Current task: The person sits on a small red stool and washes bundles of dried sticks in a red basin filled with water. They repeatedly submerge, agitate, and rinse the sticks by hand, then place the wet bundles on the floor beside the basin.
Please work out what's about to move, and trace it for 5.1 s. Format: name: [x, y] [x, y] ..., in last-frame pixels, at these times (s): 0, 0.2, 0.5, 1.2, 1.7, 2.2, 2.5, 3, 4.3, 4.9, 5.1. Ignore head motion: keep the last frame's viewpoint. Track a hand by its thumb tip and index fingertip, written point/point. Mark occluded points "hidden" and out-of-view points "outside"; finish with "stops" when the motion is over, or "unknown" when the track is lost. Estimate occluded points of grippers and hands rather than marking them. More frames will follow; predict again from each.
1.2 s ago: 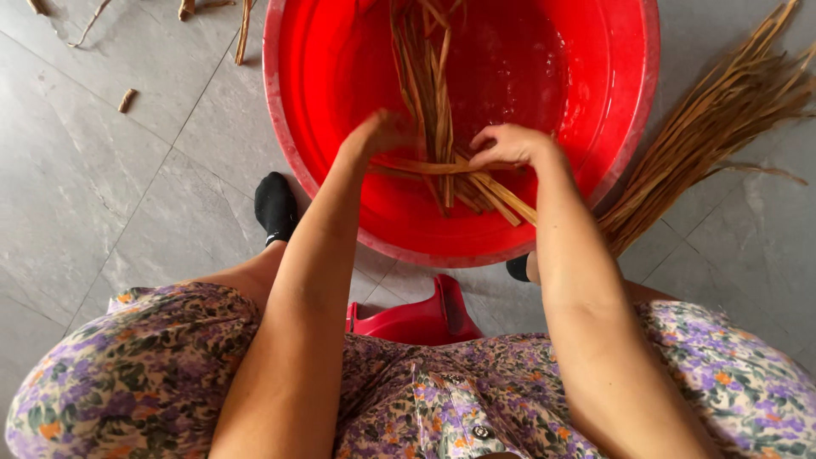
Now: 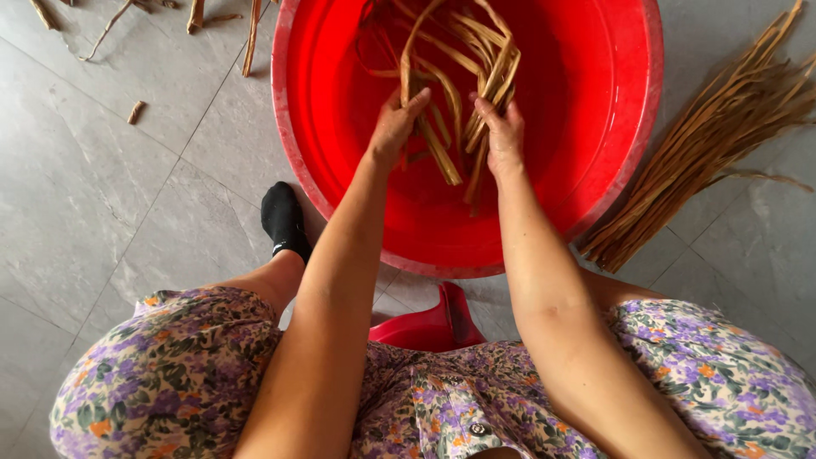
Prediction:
bundle of tan dried sticks: [456, 83] [443, 106] [447, 106] [463, 88] [464, 96] [453, 93] [454, 106] [429, 110] [474, 90] [441, 137] [499, 80]
left hand: [439, 91]/[435, 80] [459, 152]/[452, 136] [452, 126]/[453, 119] [445, 83]/[450, 84] [425, 126]/[427, 123] [439, 122]/[433, 122] [450, 130]/[454, 129] [402, 58]/[414, 67] [427, 122]/[419, 124] [399, 50]/[406, 55] [363, 9]/[378, 20]
right hand: [463, 86]/[476, 71] [434, 153]/[439, 141] [436, 127]/[465, 110] [459, 95]/[459, 86] [441, 133]/[445, 127] [441, 132]/[441, 131] [439, 128]/[443, 130] [417, 163]/[417, 160] [433, 156]/[443, 150] [491, 188]/[491, 169] [581, 152]/[582, 130]

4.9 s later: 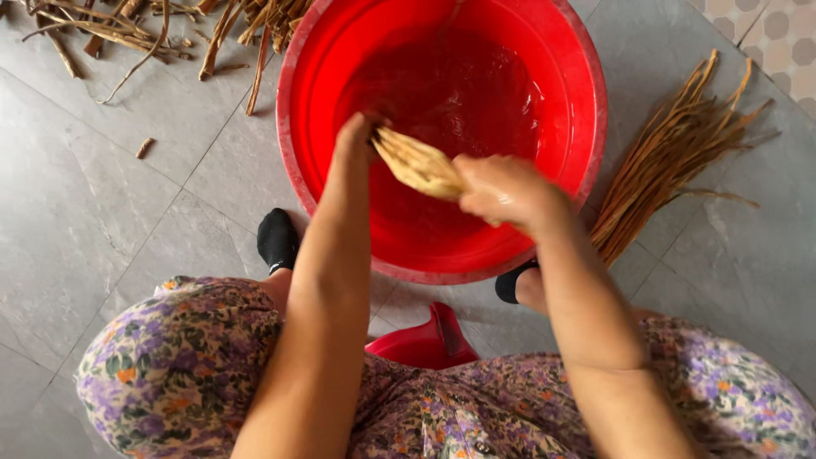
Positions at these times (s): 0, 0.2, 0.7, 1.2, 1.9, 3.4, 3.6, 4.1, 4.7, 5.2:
bundle of tan dried sticks: [425, 166] [472, 114] [468, 98] [422, 130] [492, 87] [506, 36] [504, 33] [489, 28] outside [675, 179]
left hand: [386, 96]/[392, 100] [354, 62]/[367, 71] [393, 135]/[398, 141] [453, 177]/[435, 172] [448, 1]/[458, 3] [450, 79]/[505, 85] [439, 90]/[477, 92] [456, 104]/[483, 108] [463, 131]/[473, 140] [434, 112]/[441, 112]
right hand: [471, 205]/[470, 189] [544, 166]/[543, 149] [469, 149]/[472, 136] [424, 212]/[419, 213] [562, 140]/[585, 96] [482, 83]/[486, 67] [492, 73]/[495, 68] [500, 80]/[509, 59] [809, 147]/outside [596, 232]/[659, 233]

